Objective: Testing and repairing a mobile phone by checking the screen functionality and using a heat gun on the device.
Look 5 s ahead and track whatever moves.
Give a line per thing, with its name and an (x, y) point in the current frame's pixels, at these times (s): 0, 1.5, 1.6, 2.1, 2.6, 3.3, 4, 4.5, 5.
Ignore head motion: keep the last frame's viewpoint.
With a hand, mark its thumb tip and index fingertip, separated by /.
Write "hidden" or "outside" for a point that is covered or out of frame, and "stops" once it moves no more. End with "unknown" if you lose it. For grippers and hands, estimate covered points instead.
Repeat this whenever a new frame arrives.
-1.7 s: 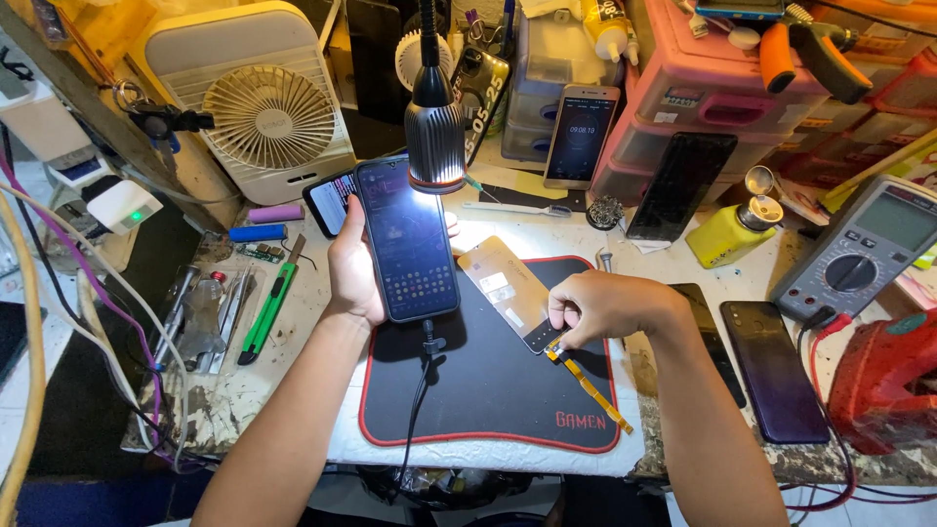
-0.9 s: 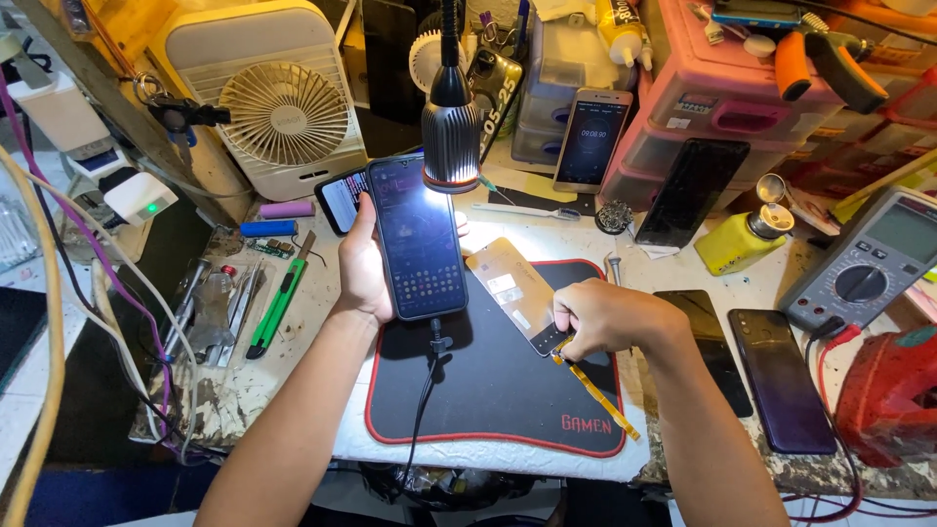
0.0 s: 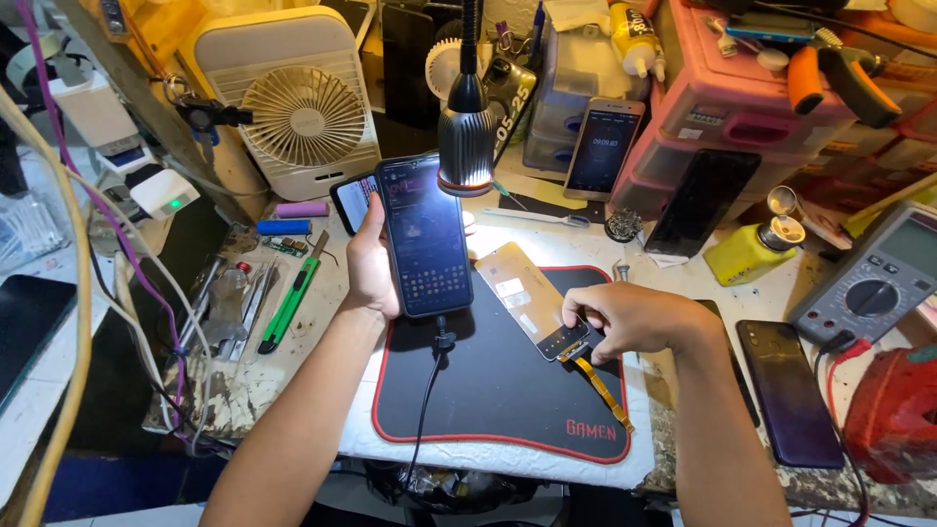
dark smartphone with lit screen: (425, 237) (430, 239) (430, 239) (430, 239) (426, 239) (426, 235) (423, 245) (455, 226) (463, 231)
phone display panel with flex cable: (530, 300) (524, 296) (525, 296) (525, 293) (524, 295) (525, 292) (530, 342) stops
left hand: (375, 195)/(436, 192) (382, 198)/(438, 196) (381, 198)/(437, 197) (380, 198)/(439, 197) (376, 194)/(436, 195) (378, 201)/(438, 204) (366, 206)/(419, 199) (446, 244)/(445, 180) (466, 270)/(446, 193)
right hand: (600, 355)/(577, 329) (552, 334)/(563, 329) (552, 334)/(561, 332) (550, 334)/(557, 322) (550, 346)/(557, 320) (555, 339)/(561, 312) (477, 245)/(439, 266) (479, 255)/(460, 225) (471, 277)/(463, 229)

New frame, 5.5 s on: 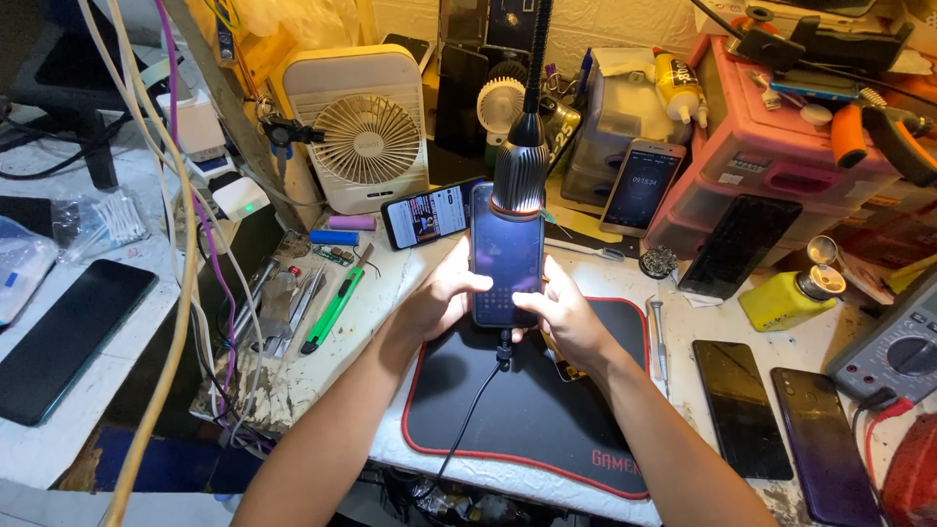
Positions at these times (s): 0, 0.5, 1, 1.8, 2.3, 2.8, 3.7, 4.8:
left hand: (497, 281)/(495, 214) (488, 306)/(486, 220) (501, 308)/(498, 226) (511, 307)/(504, 230) (510, 294)/(507, 230) (510, 287)/(509, 229) (490, 279)/(504, 231) (502, 311)/(489, 224)

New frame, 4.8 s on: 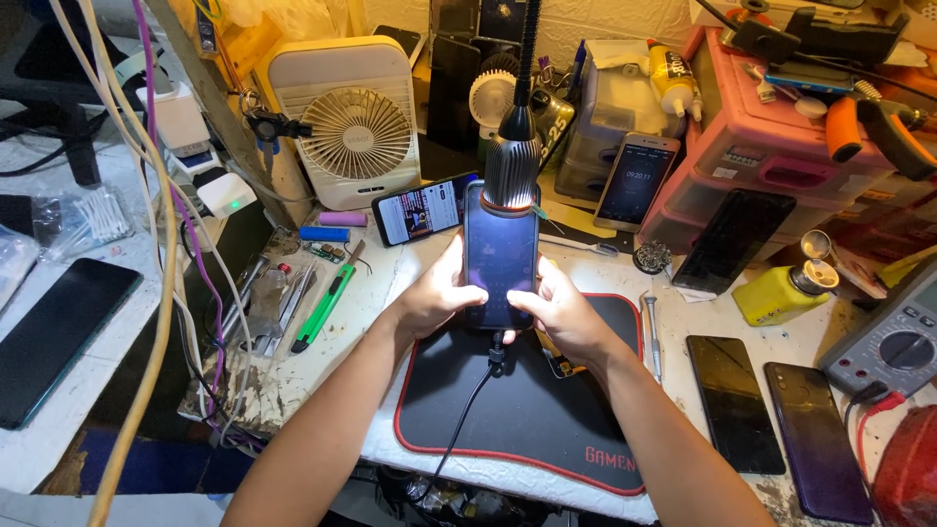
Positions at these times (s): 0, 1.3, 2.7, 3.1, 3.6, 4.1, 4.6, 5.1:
right hand: (501, 295)/(493, 257) (500, 302)/(496, 257) (501, 318)/(494, 254) (503, 314)/(494, 255) (507, 316)/(499, 254) (499, 320)/(495, 271) (500, 303)/(493, 260) (498, 296)/(496, 266)

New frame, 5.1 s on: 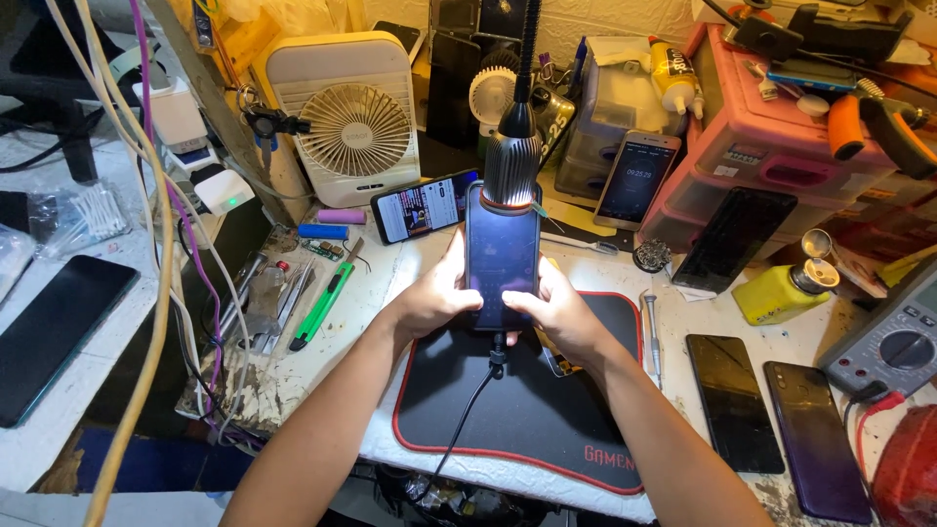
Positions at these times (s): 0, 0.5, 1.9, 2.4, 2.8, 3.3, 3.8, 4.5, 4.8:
left hand: (483, 306)/(468, 212) (483, 309)/(475, 215) (488, 314)/(475, 214) (484, 317)/(479, 212) (479, 317)/(472, 214) (481, 320)/(473, 216) (492, 306)/(477, 218) (506, 304)/(484, 216) (498, 309)/(475, 214)
right hand: (498, 295)/(496, 264) (499, 303)/(495, 265) (503, 285)/(491, 254) (517, 267)/(496, 244) (517, 264)/(495, 252) (497, 287)/(491, 265) (536, 259)/(490, 257) (500, 314)/(493, 258) (499, 319)/(494, 270)

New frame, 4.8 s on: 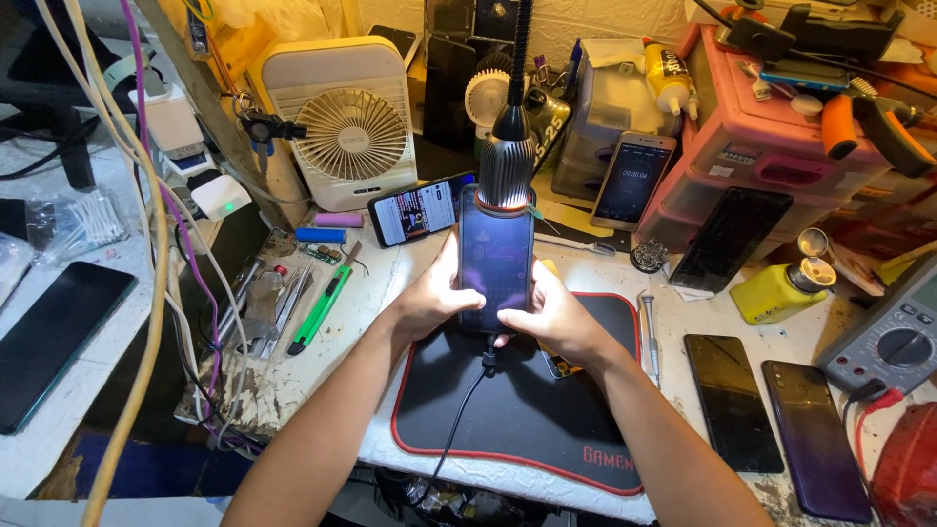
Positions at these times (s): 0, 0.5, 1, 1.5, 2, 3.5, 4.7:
left hand: (494, 310)/(471, 216) (484, 320)/(466, 215) (480, 315)/(460, 214) (488, 315)/(469, 214) (498, 297)/(478, 214) (473, 318)/(474, 221) (483, 312)/(463, 217)

